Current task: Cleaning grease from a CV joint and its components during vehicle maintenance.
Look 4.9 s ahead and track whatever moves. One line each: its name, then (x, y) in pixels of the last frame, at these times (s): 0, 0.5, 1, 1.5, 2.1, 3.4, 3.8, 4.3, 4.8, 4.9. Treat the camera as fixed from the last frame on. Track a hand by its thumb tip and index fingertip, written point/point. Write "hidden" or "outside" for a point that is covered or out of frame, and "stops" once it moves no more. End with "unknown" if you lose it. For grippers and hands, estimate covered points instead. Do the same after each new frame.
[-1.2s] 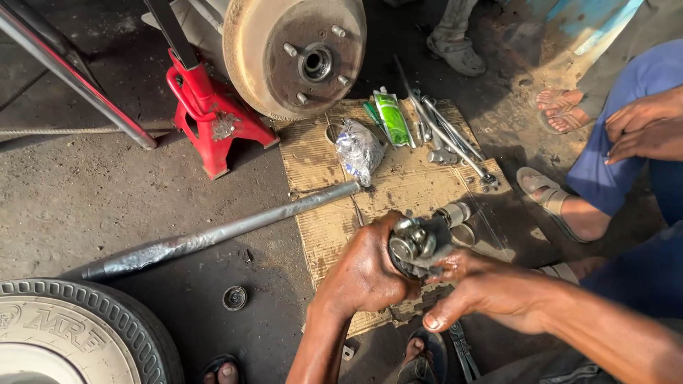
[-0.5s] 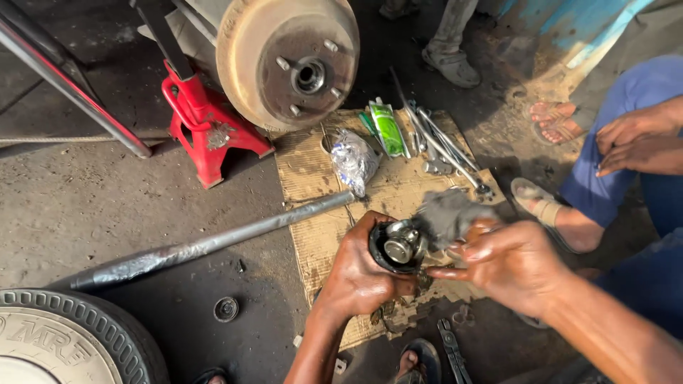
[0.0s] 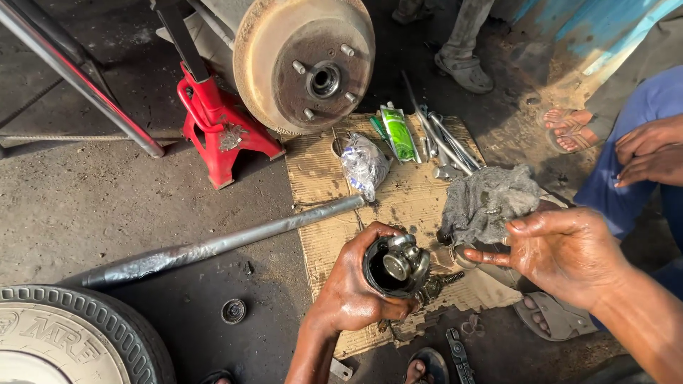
CV axle with tripod joint and rubber boot: (396, 266) (401, 271) (398, 263) (386, 242) (351, 248) (357, 236) (364, 231) (388, 224) (392, 212) (386, 214)
grey cleaning rag: (489, 205) (508, 211) (511, 261) (499, 272) (488, 252) (493, 250) (390, 248) (396, 253) (395, 241) (394, 243)
left hand: (412, 311)/(407, 247) (416, 314)/(407, 250) (410, 302)/(403, 249) (401, 286)/(390, 231) (401, 285)/(369, 219) (382, 261)/(375, 226) (392, 260)/(381, 228) (407, 259)/(389, 227) (406, 239)/(375, 208) (412, 247)/(378, 213)
right hand: (522, 222)/(551, 227) (554, 247)/(583, 236) (644, 294)/(614, 243) (540, 278)/(526, 279) (496, 276)/(490, 274) (500, 280)/(489, 268) (439, 260)/(399, 248) (431, 294)/(410, 255) (401, 290)/(402, 249) (413, 289)/(401, 252)

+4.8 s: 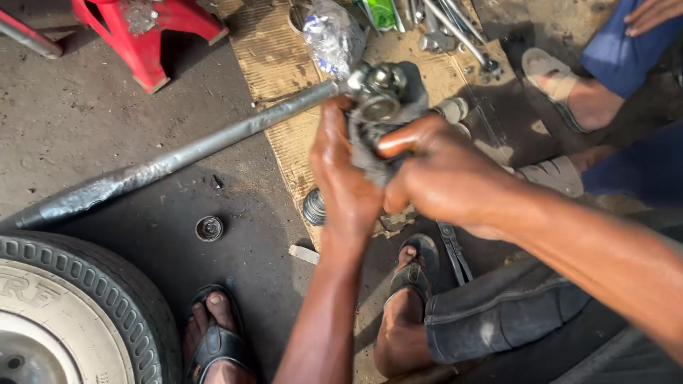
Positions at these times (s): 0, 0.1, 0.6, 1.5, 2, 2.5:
CV axle with tripod joint and rubber boot: (377, 101) (371, 105) (351, 138) (400, 162) (370, 177) (412, 140)
grey cleaning rag: (381, 139) (381, 141) (368, 166) (431, 149) (369, 147) (366, 162)
left hand: (399, 133)/(356, 96) (405, 142)/(361, 103) (394, 176)/(378, 136) (436, 209)/(420, 163) (430, 191)/(429, 164) (405, 168)/(396, 149)
right hand: (393, 195)/(389, 148) (408, 192)/(389, 151) (416, 140)/(393, 151) (426, 166)/(413, 170) (392, 202)/(441, 190) (415, 191)/(400, 171)

